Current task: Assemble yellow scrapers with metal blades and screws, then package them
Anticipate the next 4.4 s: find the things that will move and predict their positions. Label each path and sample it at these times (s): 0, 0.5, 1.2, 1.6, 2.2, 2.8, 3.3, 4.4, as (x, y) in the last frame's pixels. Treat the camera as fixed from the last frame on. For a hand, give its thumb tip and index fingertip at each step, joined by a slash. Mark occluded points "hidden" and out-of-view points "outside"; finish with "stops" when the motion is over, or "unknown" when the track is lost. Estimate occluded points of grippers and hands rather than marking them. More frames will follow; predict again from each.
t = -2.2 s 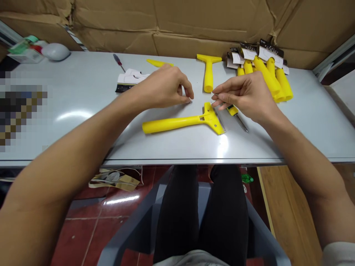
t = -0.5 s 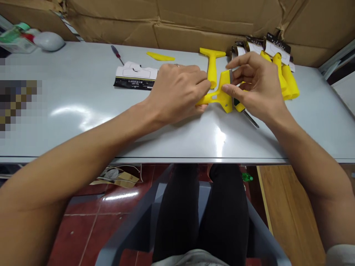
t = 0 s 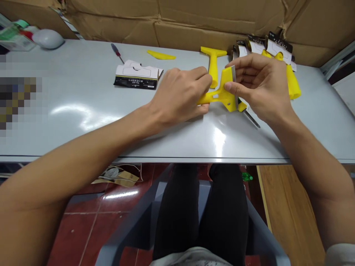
long-handled yellow scraper with metal blade: (209, 98) (210, 91) (173, 20) (178, 61) (189, 73) (194, 82) (195, 81) (196, 79)
small metal screw: hidden (229, 79) outside (184, 27) (198, 46) (205, 56) (205, 54) hidden
small metal screw: hidden hidden (193, 96) (202, 109) (213, 83) (213, 86) (214, 84) hidden
left hand: (202, 100)/(203, 91) (204, 92)/(215, 83) (180, 36)/(193, 15) (199, 74)/(203, 72) (204, 86)/(204, 84) (205, 95)/(206, 93) (207, 93)/(211, 90) unknown
right hand: (212, 90)/(227, 72) (218, 83)/(233, 68) (212, 95)/(201, 96) (210, 105)/(200, 113) (219, 80)/(212, 88) (216, 76)/(210, 88) (220, 80)/(212, 86) (213, 81)/(216, 73)

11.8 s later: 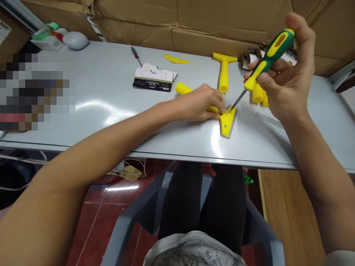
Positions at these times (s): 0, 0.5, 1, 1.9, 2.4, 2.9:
long-handled yellow scraper with metal blade: (207, 105) (207, 105) (207, 104) (205, 101) (206, 116) (206, 116)
green and yellow screwdriver: (261, 70) (256, 72) (256, 72) (254, 74) (254, 71) (265, 68)
left hand: (217, 116)/(225, 118) (216, 117)/(222, 118) (216, 116)/(222, 118) (211, 109)/(210, 105) (211, 120)/(210, 114) (209, 117)/(208, 116)
right hand: (266, 90)/(294, 18) (256, 105)/(282, 28) (255, 102)/(282, 27) (248, 109)/(258, 46) (239, 90)/(262, 64) (249, 87)/(292, 18)

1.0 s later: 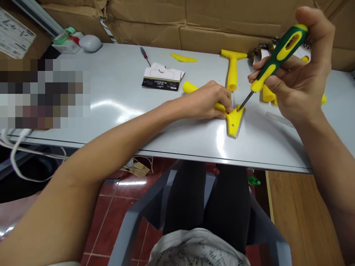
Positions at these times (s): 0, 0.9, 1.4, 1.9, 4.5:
long-handled yellow scraper with metal blade: (215, 103) (213, 100) (214, 115) (214, 115) (211, 106)
green and yellow screwdriver: (270, 69) (267, 72) (267, 69) (279, 65) hidden
left hand: (223, 116)/(231, 117) (219, 108)/(218, 104) (219, 119)/(218, 113) (216, 117)/(216, 115) (216, 114)/(213, 111)
right hand: (267, 101)/(302, 18) (259, 108)/(273, 40) (251, 89)/(276, 60) (262, 84)/(314, 6) unknown

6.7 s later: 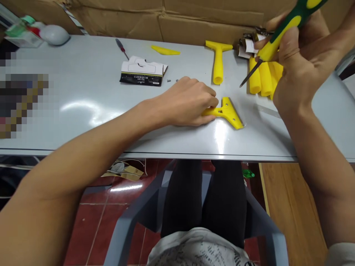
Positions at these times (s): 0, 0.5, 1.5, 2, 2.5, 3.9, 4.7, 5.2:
long-handled yellow scraper with metal blade: (208, 112) (200, 69) hidden hidden hidden hidden hidden hidden
green and yellow screwdriver: (276, 43) (238, 96) (235, 107) stops
black and white packaging card: (143, 72) (143, 72) (142, 72) (141, 72) (213, 60) (240, 51) outside (239, 1)
left hand: (211, 115)/(206, 116) (212, 78)/(197, 71) (196, 97)/(184, 78) (165, 83)/(148, 65) (228, 49)/(206, 66) (242, 73)/(220, 54) (227, 52)/(201, 49) (235, 73)/(212, 55)
right hand: (278, 19)/outside (223, 92)/(232, 72) (244, 48)/(238, 41) (266, 31)/(249, 38) (302, 16)/outside (274, 56)/outside (258, 56)/(251, 58) (248, 55)/(248, 70)

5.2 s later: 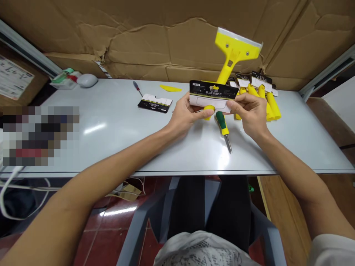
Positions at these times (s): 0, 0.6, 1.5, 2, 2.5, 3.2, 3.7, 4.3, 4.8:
long-handled yellow scraper with metal blade: (226, 72) (236, 100) (299, 95) (274, 100) (270, 104) stops
black and white packaging card: (213, 97) (260, 72) (295, 79) (269, 83) (266, 85) stops
flat yellow clamp plate: (170, 89) (170, 89) (170, 89) (170, 89) (170, 89) (170, 89) (170, 89) (176, 97) (179, 97)
left hand: (220, 113)/(205, 96) (219, 122)/(213, 102) (220, 125)/(219, 118) (218, 126)/(220, 120) (217, 126)/(221, 123) (184, 93)/(186, 92) (176, 93)/(174, 90) (179, 97)/(171, 98) (178, 99)/(174, 99)
right hand: (226, 104)/(230, 106) (262, 81)/(264, 89) (299, 63)/(292, 80) (274, 78)/(270, 78) (267, 85)/(269, 83) (270, 72)/(265, 71) (220, 109)/(217, 111) (219, 112)/(221, 116) (222, 109)/(223, 114)

